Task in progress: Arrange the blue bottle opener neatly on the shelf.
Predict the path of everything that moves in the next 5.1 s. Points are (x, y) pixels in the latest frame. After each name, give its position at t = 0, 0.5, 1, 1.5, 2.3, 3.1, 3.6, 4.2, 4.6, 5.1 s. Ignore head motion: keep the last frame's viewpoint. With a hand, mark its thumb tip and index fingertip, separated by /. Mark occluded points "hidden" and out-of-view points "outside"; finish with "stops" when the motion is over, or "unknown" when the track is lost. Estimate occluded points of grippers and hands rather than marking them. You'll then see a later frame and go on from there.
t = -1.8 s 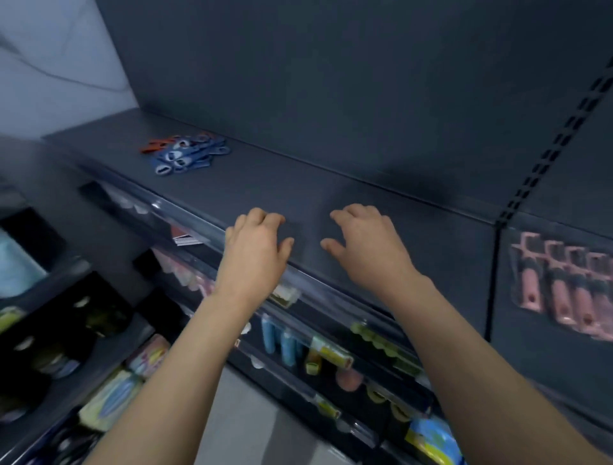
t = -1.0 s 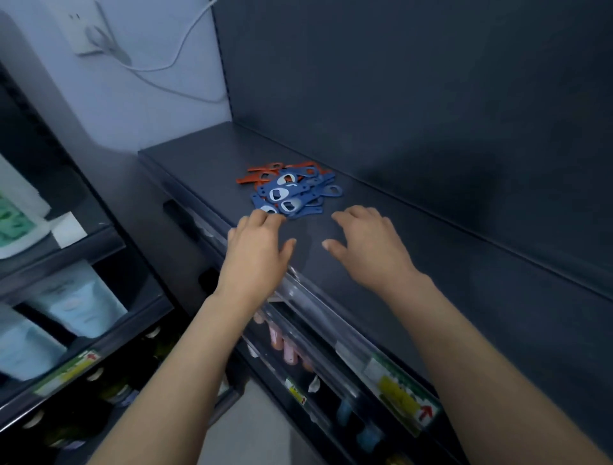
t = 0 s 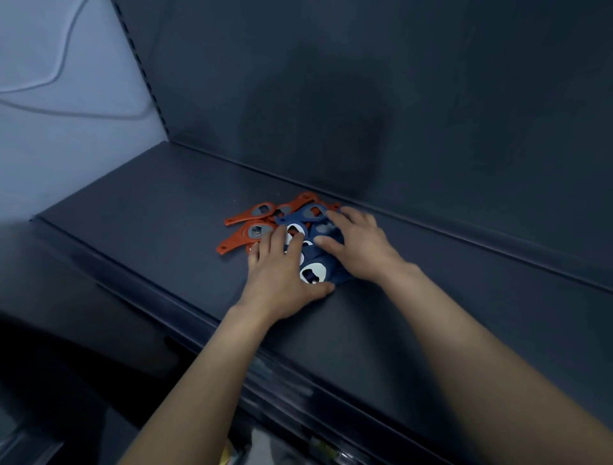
bunch of blue bottle openers: (305, 259) (303, 264) (315, 262) (316, 251) (305, 210) (292, 213) (295, 214) (377, 218) outside outside
stack of blue bottle openers: hidden (321, 224) (337, 237) (346, 235) (334, 234) (323, 230) (340, 218) (437, 218) outside outside
left hand: (333, 281)/(302, 223) (330, 276)/(306, 228) (329, 277)/(309, 245) (308, 263)/(300, 242) (294, 227)/(284, 213) (275, 231)/(264, 220) (280, 229)/(265, 214) (358, 234)/(342, 225) (592, 324)/(565, 309) outside
right hand: (315, 235)/(327, 207) (314, 238)/(320, 210) (328, 245)/(343, 225) (341, 249)/(333, 223) (345, 233)/(351, 228) (328, 242)/(340, 228) (350, 245)/(350, 226) (448, 238)/(450, 227) outside outside

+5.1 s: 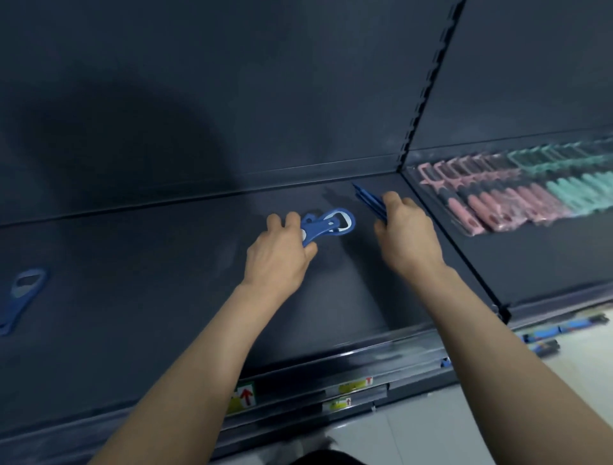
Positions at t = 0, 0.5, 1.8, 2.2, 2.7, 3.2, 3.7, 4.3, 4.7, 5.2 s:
bunch of blue bottle openers: (325, 225) (338, 242) hidden hidden hidden hidden hidden hidden hidden hidden
stack of blue bottle openers: (371, 201) (378, 223) hidden hidden hidden hidden hidden hidden hidden hidden
blue bottle opener: hidden hidden (398, 204) (381, 201) (375, 201) stops
blue bottle opener: hidden hidden (380, 223) (375, 219) (332, 192) (350, 197) (354, 195) stops
blue bottle opener: hidden hidden (380, 249) (369, 244) (364, 222) (364, 222) (371, 221) (370, 220) (372, 228) (355, 257)
blue bottle opener: hidden hidden hidden hidden (387, 241) (387, 241) (387, 241) (387, 241) (387, 241) (365, 237)
left hand: (308, 238)/(292, 225) (323, 242)/(312, 221) (396, 238)/(381, 218) (381, 234)/(377, 215) (325, 192)/(327, 190) (347, 202)/(345, 196) (351, 211)/(351, 192) (346, 208)/(351, 188) (354, 216)/(353, 210) (324, 228)/(340, 234)
right hand: (387, 216)/(387, 208) (385, 234)/(394, 223) (407, 196)/(407, 190) (391, 194)/(390, 189) (386, 194)/(385, 192) (375, 201)/(381, 191) (369, 208)/(382, 200) (372, 226)/(378, 204) (382, 236)/(387, 224) (366, 253)/(368, 246)

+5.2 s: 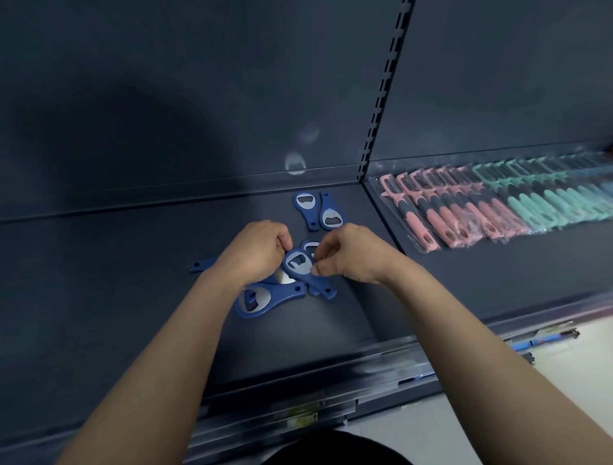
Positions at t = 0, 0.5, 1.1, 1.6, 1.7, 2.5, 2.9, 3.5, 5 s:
blue bottle opener: (329, 213) (328, 211) (314, 206) (313, 204) (313, 204) (313, 204) (313, 204) (309, 197) (311, 206)
blue bottle opener: (307, 208) (309, 207) (295, 201) stops
blue bottle opener: (306, 271) (301, 278) (301, 278) (304, 278) (299, 277) (231, 263) (276, 243) (264, 217) (273, 208)
blue bottle opener: (312, 252) (312, 258) (312, 258) (311, 256) (310, 260) (272, 248) hidden hidden hidden
left hand: (272, 241)/(290, 247) (307, 220)/(307, 199) (291, 213)/(293, 193) (306, 270)/(301, 247) (297, 269)/(294, 248) (240, 252)/(240, 233) (257, 247)/(268, 237) (271, 228)/(263, 228) (187, 263)/(187, 243)
right hand: (311, 269)/(315, 261) (332, 221)/(335, 211) (319, 213)/(322, 204) (309, 249)/(308, 236) (307, 250)/(306, 233) (259, 250)/(268, 227) (306, 209)/(298, 197) (306, 218)/(304, 205) (209, 258)/(204, 242)

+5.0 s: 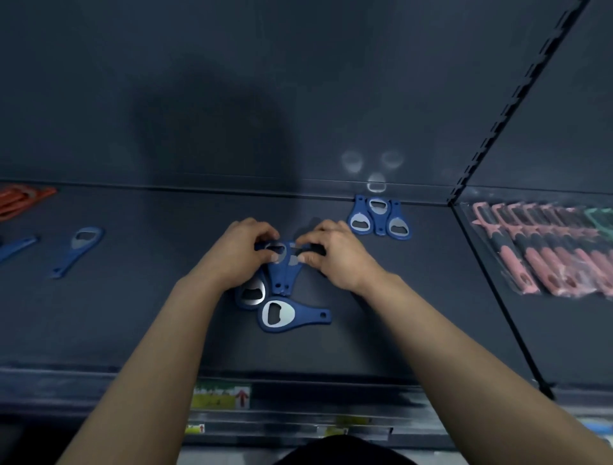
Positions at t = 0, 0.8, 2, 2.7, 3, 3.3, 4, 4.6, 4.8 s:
blue bottle opener: (277, 264) (265, 238) (340, 214) hidden hidden hidden (339, 212) stops
blue bottle opener: (292, 266) (294, 263) (390, 241) (338, 235) (334, 221) (323, 210) (320, 219) stops
left hand: (276, 252)/(278, 235) (273, 237)/(265, 214) (337, 204)/(330, 197) (336, 223)/(329, 215) (327, 229)/(325, 226) (304, 200)/(299, 194) (321, 209)/(310, 203) (312, 201)/(312, 191) (290, 212)/(291, 205)
right hand: (297, 253)/(293, 237) (292, 253)/(301, 239) (395, 211)/(389, 213) (340, 205)/(335, 206) (351, 204)/(350, 198) (339, 216)/(346, 214) (370, 222)/(377, 207) (360, 217)/(367, 203) (328, 222)/(333, 207)

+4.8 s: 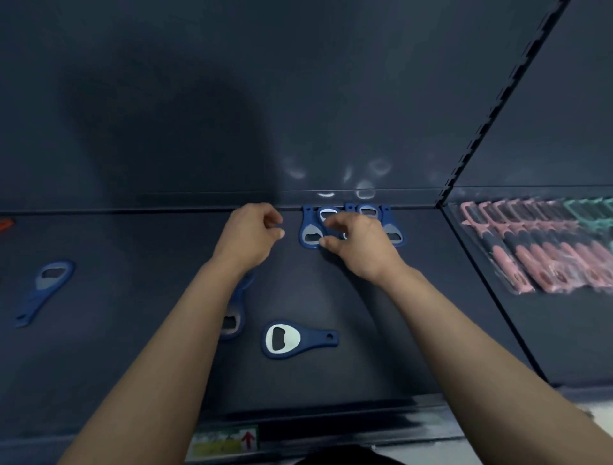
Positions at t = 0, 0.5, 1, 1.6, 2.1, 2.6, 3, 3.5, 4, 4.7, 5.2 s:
blue bottle opener: hidden (239, 277) (248, 287) (237, 271) (244, 242) (266, 238) (278, 215) (283, 231) (292, 227) stops
blue bottle opener: (233, 316) (228, 319) (226, 317) (222, 315) (216, 269) (242, 255) (252, 227) (268, 239) (274, 235) (298, 255) (339, 283)
blue bottle opener: (295, 339) (295, 339) (289, 338) (281, 307) (286, 268) (327, 238) (338, 222) (346, 218) (344, 217) (352, 233) (391, 265)
left hand: (281, 228)/(280, 220) (246, 299)/(233, 262) (238, 313)/(228, 306) (230, 291)/(225, 300) (231, 260)/(236, 263) (259, 248)/(261, 247) (267, 221)/(265, 222) (284, 232)/(270, 229) (289, 227)/(277, 230) (304, 243)/(303, 240) (346, 270)/(340, 261)
right hand: (321, 236)/(325, 219) (259, 301)/(269, 272) (281, 345)/(284, 318) (280, 328)/(283, 285) (292, 280)/(298, 281) (329, 247)/(335, 253) (338, 228)/(346, 222) (348, 227)/(354, 231) (345, 225)/(349, 229) (353, 240)/(360, 238) (393, 269)/(400, 262)

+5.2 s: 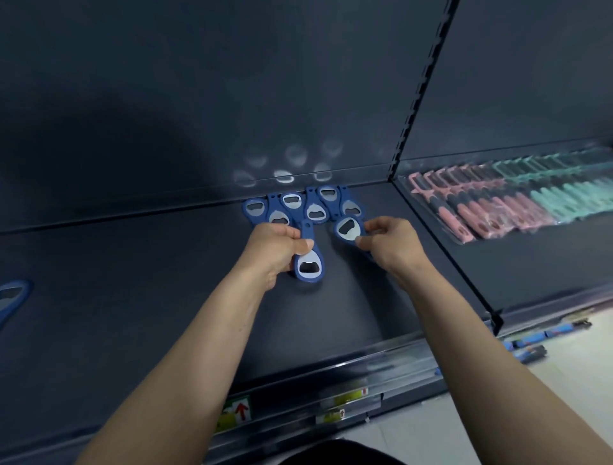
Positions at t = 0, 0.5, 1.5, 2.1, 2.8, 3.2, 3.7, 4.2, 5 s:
blue bottle opener: (308, 256) (342, 254) (353, 254) (351, 251) (349, 246) (349, 246) (349, 246) hidden hidden
blue bottle opener: (352, 233) (382, 234) (374, 243) (371, 239) (369, 235) (369, 235) hidden hidden hidden
left hand: (313, 245)/(306, 237) (342, 246)/(336, 236) (352, 245)/(345, 243) (356, 261)/(340, 225) (325, 230)/(312, 212) (230, 265)/(212, 244) outside outside outside
right hand: (355, 238)/(360, 230) (383, 236)/(384, 230) (375, 244)/(383, 239) (365, 246)/(375, 245) (363, 215)/(363, 201) (265, 246)/(258, 219) (23, 342)/(28, 299) outside outside/(7, 297)

